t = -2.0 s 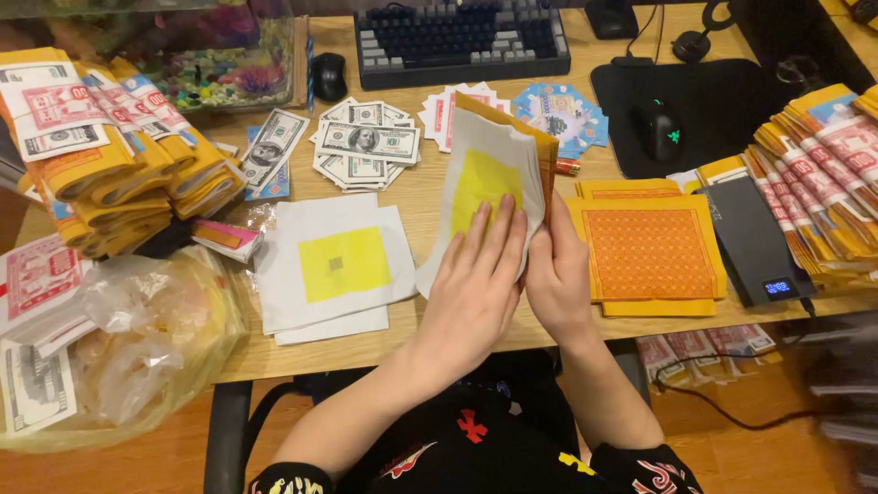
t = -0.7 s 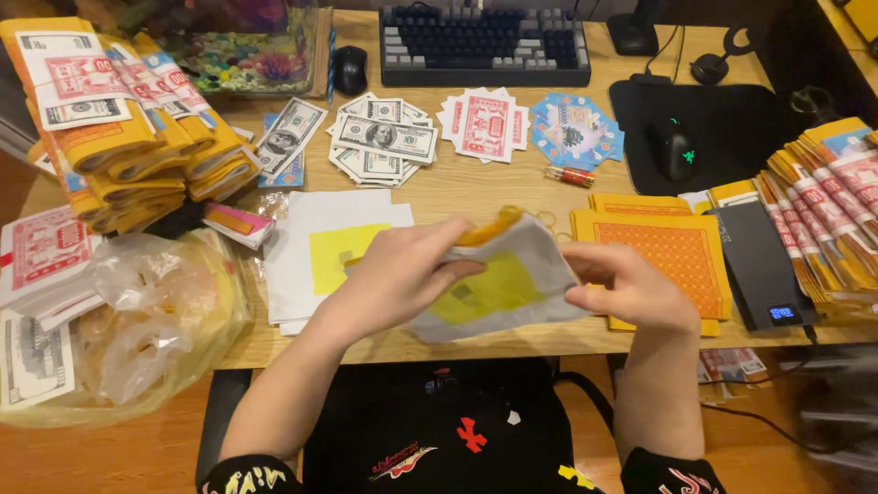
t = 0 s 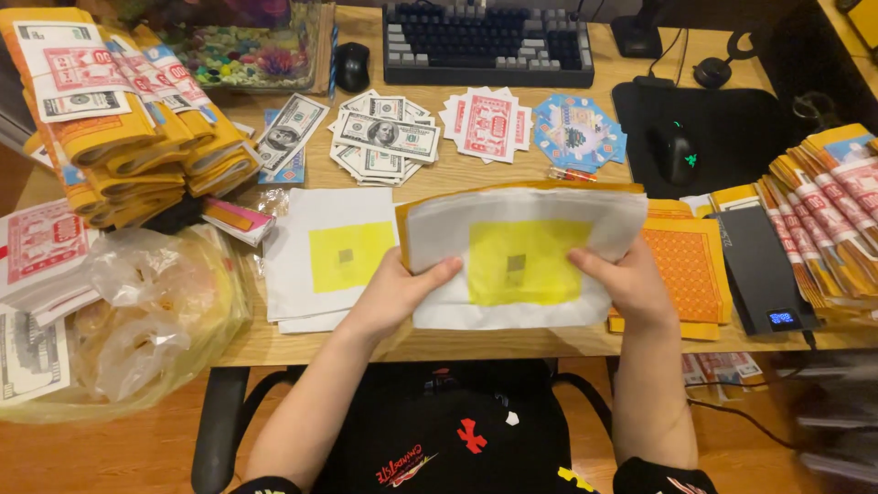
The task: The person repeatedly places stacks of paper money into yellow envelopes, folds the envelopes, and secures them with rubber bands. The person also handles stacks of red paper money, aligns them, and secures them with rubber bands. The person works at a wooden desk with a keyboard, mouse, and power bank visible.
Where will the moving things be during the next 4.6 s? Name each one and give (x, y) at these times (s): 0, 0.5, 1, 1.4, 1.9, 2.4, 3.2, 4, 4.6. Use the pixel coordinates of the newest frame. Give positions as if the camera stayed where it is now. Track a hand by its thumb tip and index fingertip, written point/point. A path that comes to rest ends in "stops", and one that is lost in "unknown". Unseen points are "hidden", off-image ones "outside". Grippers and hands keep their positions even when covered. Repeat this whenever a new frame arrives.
orange and white joss paper bundle: (521, 258) (534, 330) (493, 295) (553, 250) (556, 253) (533, 215) (706, 209) (760, 216) (730, 211)
imitation hundred-dollar bills: (384, 136) (384, 136) (384, 136) (384, 136) (396, 133) (523, 171) (707, 204) (769, 207) (740, 203)
blue joss banknotes: (578, 132) (578, 132) (578, 132) (578, 132) (578, 132) (578, 132) (578, 132) (581, 134) (598, 114)
left hand: (465, 264)/(462, 251) (414, 357)/(464, 318) (479, 283)/(482, 257) (443, 202)/(452, 188) (372, 144)/(383, 134) (506, 212)/(517, 190) (568, 155)/(562, 155) (609, 151)/(575, 122) (592, 115)/(598, 113)
right hand: (570, 265)/(580, 228) (601, 298)/(580, 305) (570, 259)/(507, 232) (539, 231)/(532, 222) (548, 246)/(526, 235) (532, 208)/(550, 172) (706, 201)/(722, 190) (771, 213)/(788, 194) (740, 202)/(763, 183)

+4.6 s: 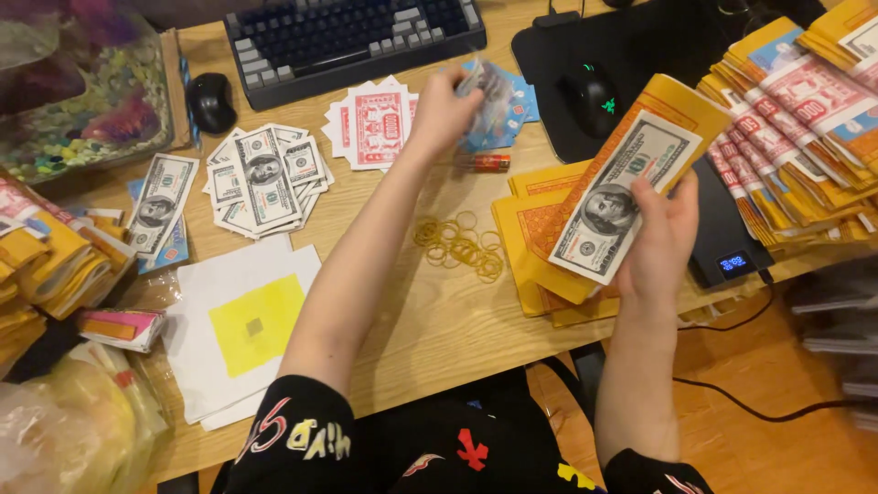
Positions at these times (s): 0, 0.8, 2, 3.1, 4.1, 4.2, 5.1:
orange and white joss paper bundle: (631, 189) (400, 239) (284, 297) (293, 335) (351, 353) (348, 354) (364, 381)
imitation hundred-dollar bills: (624, 198) (377, 255) (249, 303) (229, 350) (323, 362) (320, 364) (330, 404)
red and white joss banknotes: (379, 126) (379, 126) (334, 214) (309, 328) (367, 347) (365, 348) (385, 394)
yellow rubber band: hidden hidden hidden hidden hidden (442, 244) (424, 350)
left hand: (474, 95)/(482, 90) (386, 259)/(377, 232) (259, 301)/(258, 262) (295, 308)/(297, 286) (331, 337)/(329, 308) (330, 338)/(330, 310) (359, 367)/(366, 348)
right hand: (637, 180)/(661, 148) (438, 178)/(436, 148) (324, 215)/(297, 159) (321, 414)/(301, 323) (447, 251)/(447, 247) (442, 249)/(444, 244) (421, 325)/(414, 333)

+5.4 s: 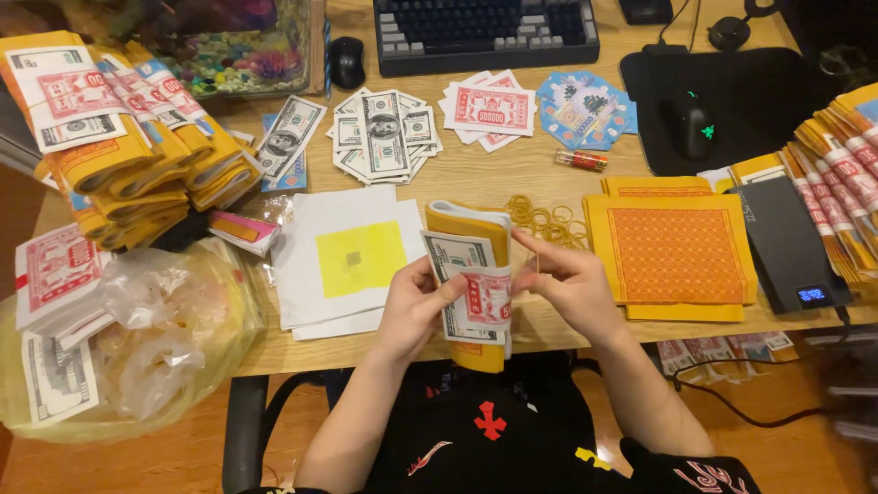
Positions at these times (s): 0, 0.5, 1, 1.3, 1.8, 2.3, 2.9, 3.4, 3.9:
orange and white joss paper bundle: (471, 285) (492, 262) (470, 247) (457, 255) (521, 285) (521, 229) (478, 223) (657, 136) outside
imitation hundred-dollar bills: (464, 285) (484, 249) (456, 248) (470, 243) (492, 235) (516, 226) (471, 217) (641, 108) hidden
red and white joss banknotes: (487, 299) (487, 287) hidden hidden hidden (521, 244) (486, 233) (666, 151) outside
yellow rubber band: (536, 261) (492, 265) hidden hidden hidden (518, 241) (483, 233) hidden hidden
left hand: (468, 276)/(465, 266) (503, 283)/(488, 268) (502, 283)/(487, 290) (499, 303)/(508, 296) (400, 243)/(408, 239) (468, 253)/(463, 215) (442, 229)/(441, 200) (443, 253)/(446, 218) (366, 249)/(377, 240)
right hand: (513, 281)/(511, 229) (497, 270)/(504, 241) (495, 276)/(503, 275) (477, 293)/(488, 286) (522, 285)/(529, 270) (525, 211)/(538, 200) (499, 240)/(493, 233) (655, 204)/(667, 184) outside

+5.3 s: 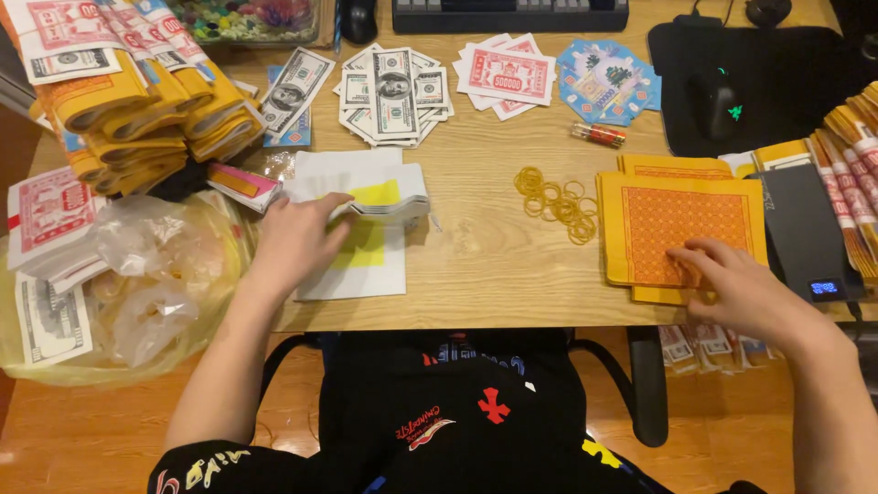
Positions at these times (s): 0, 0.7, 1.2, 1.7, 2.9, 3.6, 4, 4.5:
white joss paper stack with yellow square: (359, 199) (359, 202) (356, 200) (394, 119) (513, 212) (505, 255) (539, 238) (485, 305)
orange patterned joss paper stack: (685, 233) (689, 218) (686, 215) (663, 154) (557, 122) (548, 185) (552, 162) (561, 252)
left hand: (347, 221)/(350, 199) (360, 243)/(357, 235) (362, 233)/(373, 201) (410, 158)/(428, 165) (462, 178)/(416, 122) (498, 232)/(479, 228) (463, 234)/(468, 212) (436, 254)/(466, 268)
right hand: (691, 303)/(667, 253) (693, 276)/(685, 235) (687, 263)/(675, 232) (706, 202)/(731, 135) (589, 194)/(596, 152) (567, 270)/(563, 253) (606, 227)/(617, 185) (627, 231)/(618, 240)

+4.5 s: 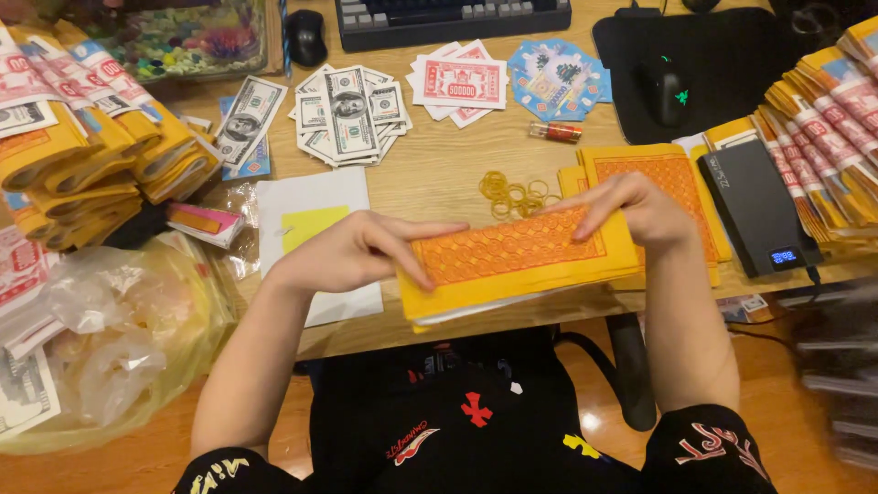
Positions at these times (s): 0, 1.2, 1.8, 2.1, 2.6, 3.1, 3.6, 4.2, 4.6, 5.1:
white joss paper stack with yellow square: (460, 316) (467, 154) (521, 102) (533, 100) (503, 92) hidden hidden hidden hidden hidden
orange patterned joss paper stack: (519, 261) (438, 218) (481, 159) (493, 152) (473, 143) (447, 130) (393, 186) (419, 197) (405, 202) (421, 208)
imitation hundred-dollar bills: (351, 111) (351, 111) (347, 102) (350, 107) (458, 108) (432, 131) hidden hidden hidden hidden
blue joss banknotes: (556, 80) (556, 80) (556, 80) (556, 80) (556, 80) (556, 80) (552, 76) (549, 76) (545, 57) (432, 198)
left hand: (403, 272)/(433, 284) (454, 250)/(450, 255) (370, 83)/(354, 90) (368, 111)/(351, 89) (457, 144)/(466, 128) (466, 171)/(437, 120) (397, 191)/(393, 175) (420, 198)/(418, 181) (399, 195)/(402, 182) (407, 177)/(422, 164)
right hand: (586, 227)/(579, 237) (436, 183)/(435, 173) (479, 155)/(473, 139) (491, 150)/(485, 132) (473, 137)/(474, 110) (473, 146)/(449, 117) (581, 76)/(579, 66) (580, 75)/(569, 75) (579, 46)/(555, 28) (440, 199)/(416, 187)

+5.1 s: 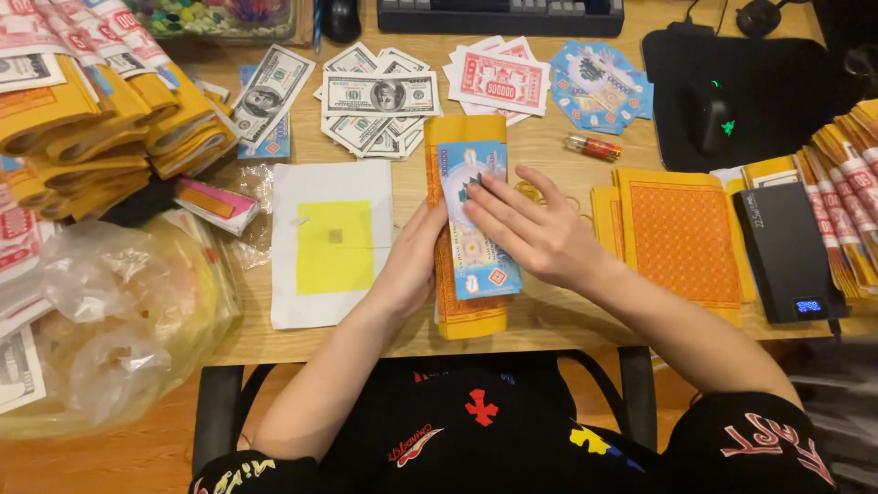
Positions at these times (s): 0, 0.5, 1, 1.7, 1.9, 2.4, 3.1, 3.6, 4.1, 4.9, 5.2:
white joss paper stack with yellow square: hidden (513, 140) hidden hidden hidden hidden hidden hidden (504, 174) (506, 151) (529, 171)
orange patterned joss paper stack: (464, 228) (485, 178) (404, 212) (391, 223) (402, 210) (427, 216) (458, 239) (437, 217) (471, 260) (494, 232) (516, 229)
imitation hundred-dollar bills: hidden (463, 182) (408, 211) (383, 216) (388, 202) (418, 205) (450, 238) (430, 215) (447, 251) (493, 220) (522, 232)
red and white joss banknotes: (502, 80) (502, 80) (502, 80) (483, 50) (483, 83) (454, 210) (518, 261) (484, 212) (472, 271) (488, 271) (508, 279)
left hand: (457, 196)/(467, 178) (484, 249)/(470, 176) (405, 222)/(400, 193) (380, 227)/(386, 209) (390, 213)/(393, 191) (408, 221)/(414, 181) (448, 218)/(462, 198) (426, 200)/(431, 182) (448, 240)/(473, 221) (468, 226)/(451, 187) (489, 248)/(473, 203)
right hand: (490, 224)/(466, 208) (459, 223)/(465, 197) (464, 134)/(441, 113) (509, 57)/(489, 62) (497, 83)/(488, 92) (475, 241)/(432, 213) (519, 240)/(493, 184) (477, 268)/(472, 215) (503, 373)/(471, 286) (491, 236)/(491, 210) (511, 232)/(523, 200)

